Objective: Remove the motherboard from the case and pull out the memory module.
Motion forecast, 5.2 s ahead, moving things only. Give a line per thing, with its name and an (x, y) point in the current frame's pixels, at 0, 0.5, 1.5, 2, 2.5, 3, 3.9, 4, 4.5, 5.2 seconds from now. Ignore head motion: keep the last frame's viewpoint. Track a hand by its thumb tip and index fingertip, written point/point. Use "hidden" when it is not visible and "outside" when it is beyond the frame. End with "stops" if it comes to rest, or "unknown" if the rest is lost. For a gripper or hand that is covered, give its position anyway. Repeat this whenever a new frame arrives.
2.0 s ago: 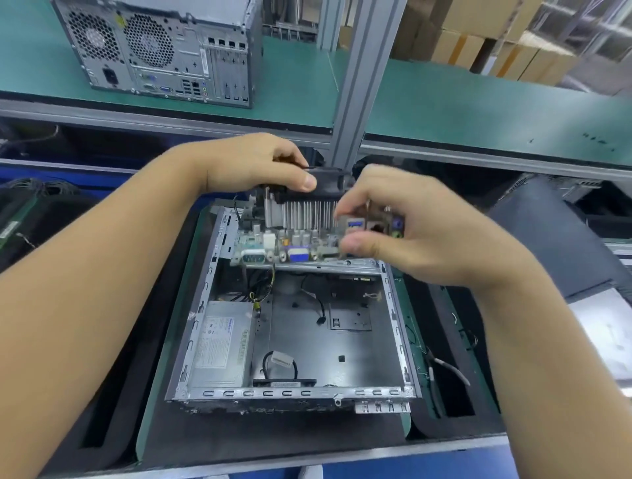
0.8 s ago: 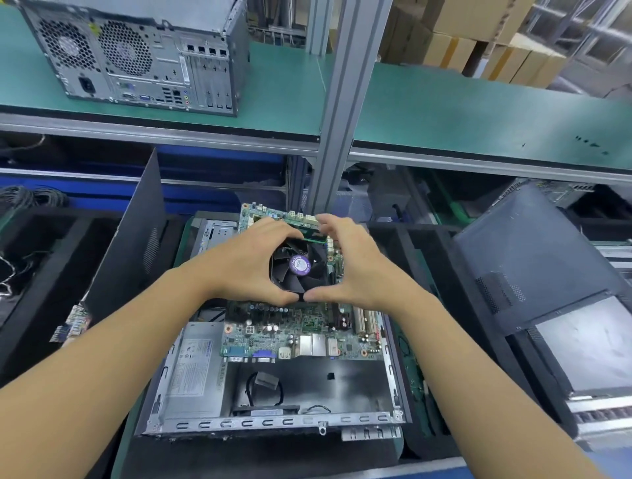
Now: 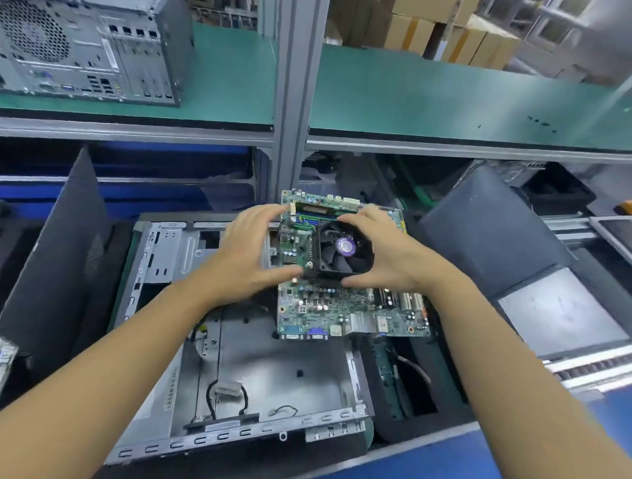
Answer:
green motherboard with black CPU fan: (350, 269) (434, 292) (401, 311) stops
open black computer case: (237, 336) (237, 336) (237, 336) (238, 323) (236, 322) (231, 297) (231, 229) (232, 233) (237, 240) (226, 185)
green memory module: (326, 209) (417, 247) hidden hidden hidden hidden hidden hidden hidden hidden
left hand: (303, 268)/(288, 209) (373, 269)/(374, 249) (258, 240)/(258, 228) (165, 283)/(144, 281) (141, 305)/(154, 291) (127, 286)/(141, 264) (140, 266)/(118, 222) (145, 271)/(127, 240) (149, 295)/(152, 269) (148, 245)/(148, 219)
right hand: (340, 282)/(337, 217) (430, 305)/(425, 252) (366, 297)/(366, 262) (321, 271)/(326, 269) (323, 267)/(330, 272) (325, 240)/(324, 245) (349, 249)/(358, 217) (349, 259)/(365, 222) (335, 302)/(333, 280) (317, 246)/(324, 218)

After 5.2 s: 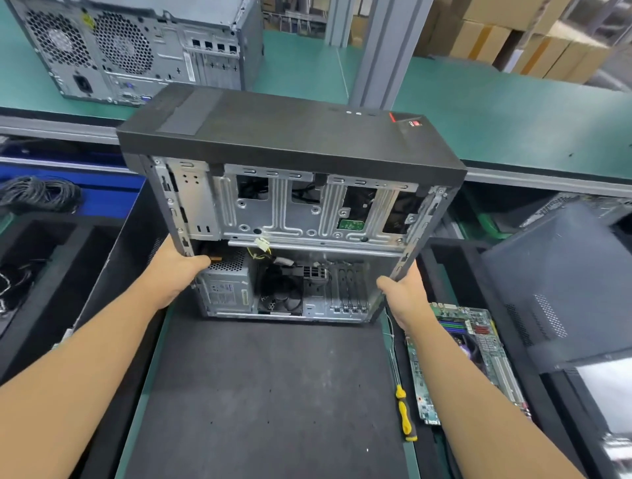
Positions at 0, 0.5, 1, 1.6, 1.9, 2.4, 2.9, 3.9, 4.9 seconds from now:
green motherboard with black CPU fan: (466, 359) (466, 359) (466, 359) (464, 369) (455, 365) (460, 365) (379, 447) (263, 426) (275, 418)
open black computer case: (292, 212) (285, 221) (282, 223) (288, 220) stops
green memory module: hidden hidden hidden hidden hidden (446, 319) (384, 333) (240, 366) (252, 363)
left hand: (205, 263)/(207, 236) (205, 271)/(202, 248) (208, 271)/(186, 254) (357, 357)/(361, 359) (370, 370)/(374, 370) (357, 362)/(363, 362) (296, 341)/(301, 342) (194, 387)/(209, 367) (198, 393)/(199, 398)
right hand: (378, 282)/(386, 251) (369, 287)/(383, 259) (376, 304)/(393, 282) (445, 380)/(452, 341) (463, 390)/(465, 329) (461, 387)/(450, 329) (367, 469)/(361, 394) (240, 455)/(241, 382) (252, 449)/(253, 375)

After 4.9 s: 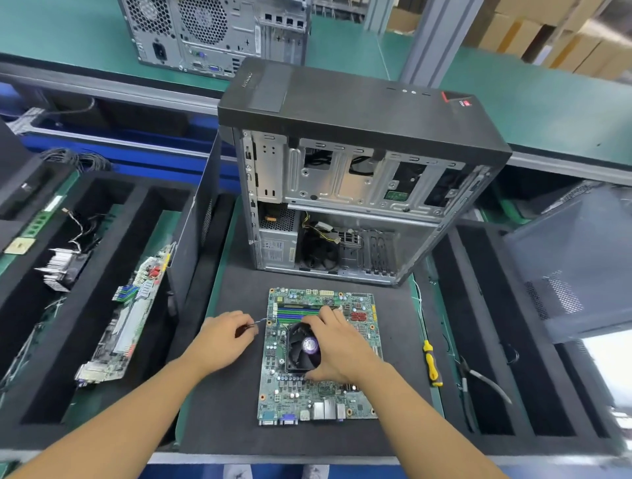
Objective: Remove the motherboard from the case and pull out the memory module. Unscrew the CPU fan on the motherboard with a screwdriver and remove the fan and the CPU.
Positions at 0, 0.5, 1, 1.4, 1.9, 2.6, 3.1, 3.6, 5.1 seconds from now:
green memory module: (301, 307) (314, 308) (308, 307) (308, 307) (308, 307) (308, 307) (299, 305) (313, 281) (429, 309)
left hand: (254, 329)/(256, 333) (293, 348)/(295, 312) (277, 295)/(277, 301) (273, 303)/(273, 308) (272, 303)/(272, 306) (267, 302)/(269, 307) (270, 303)/(277, 300) (270, 302)/(277, 300) (356, 296)/(368, 301)
right hand: (304, 375)/(304, 317) (303, 369)/(314, 315) (354, 302)/(353, 312) (345, 309)/(343, 319) (348, 310)/(342, 312) (350, 310)/(349, 314) (309, 298)/(308, 298) (322, 279)/(322, 282) (441, 306)/(445, 310)

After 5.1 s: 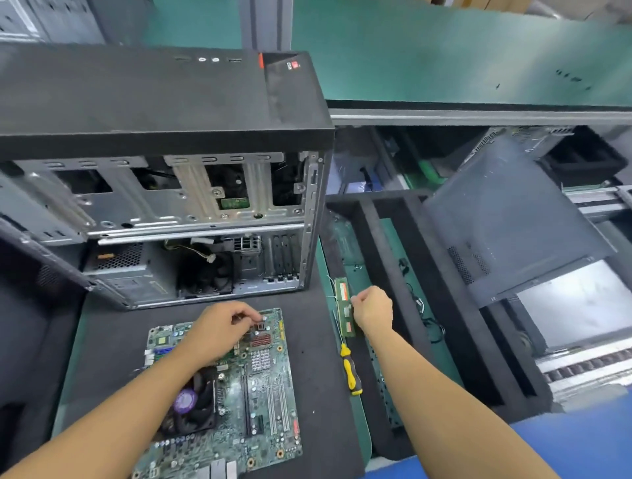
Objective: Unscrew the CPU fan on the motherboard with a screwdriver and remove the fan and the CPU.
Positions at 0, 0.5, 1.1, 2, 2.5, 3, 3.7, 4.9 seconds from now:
green motherboard with black CPU fan: (217, 400) (212, 407) (204, 411) (207, 411) (211, 413) stops
yellow and black screwdriver: (346, 356) (346, 356) (346, 356) (346, 356) (346, 356) (346, 353) (244, 336) (210, 355)
left hand: (249, 318)/(261, 322) (153, 343)/(140, 357) (165, 398)/(174, 370) (153, 370)/(154, 376) (204, 344)/(226, 347) (250, 349)/(270, 354) (208, 352)/(228, 343) (220, 378)/(228, 374)
right hand: (357, 299)/(359, 305) (246, 338)/(252, 359) (216, 366)/(209, 362) (259, 352)/(251, 357) (305, 369)/(280, 362) (340, 365)/(364, 357) (241, 335)/(252, 334) (201, 365)/(203, 354)

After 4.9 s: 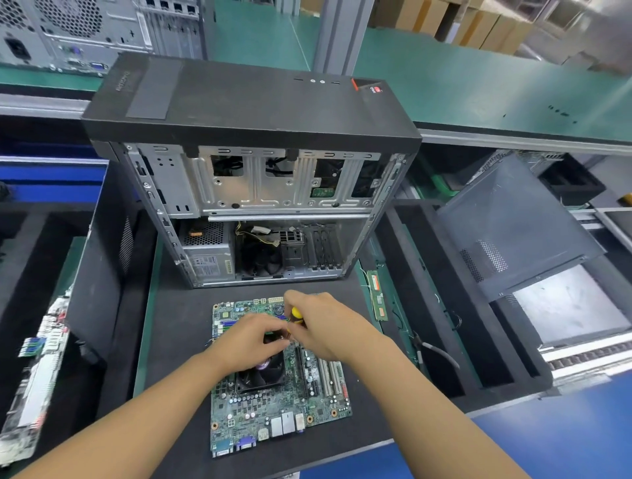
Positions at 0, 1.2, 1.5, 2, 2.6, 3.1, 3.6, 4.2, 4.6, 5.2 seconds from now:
green motherboard with black CPU fan: (279, 373) (229, 382) (185, 382) (95, 403) (20, 416) (22, 413) stops
yellow and black screwdriver: (295, 315) (256, 329) (184, 341) (41, 368) outside outside outside outside outside outside
left hand: (290, 342)/(296, 339) (254, 346)/(254, 347) (202, 348)/(196, 355) (95, 368)/(103, 366) (12, 379)/(13, 389) (17, 384)/(28, 382) stops
right hand: (291, 321)/(292, 313) (268, 326)/(266, 315) (186, 331)/(187, 320) (34, 344)/(51, 340) outside outside outside outside outside outside

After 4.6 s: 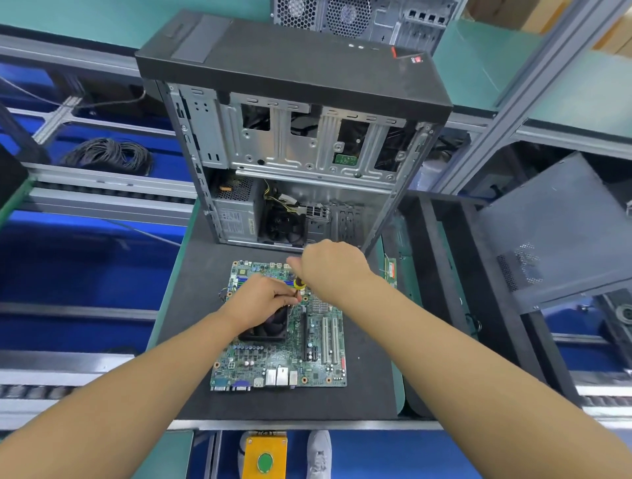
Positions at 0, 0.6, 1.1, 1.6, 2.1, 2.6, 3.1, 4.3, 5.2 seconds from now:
right hand: (309, 259)/(307, 256) (303, 279)/(300, 270) (296, 268)/(303, 263) (280, 264)/(303, 256) (312, 278)/(304, 269) (292, 269)/(301, 266) (277, 258)/(310, 261) (314, 275)/(303, 267) (277, 263)/(318, 264)

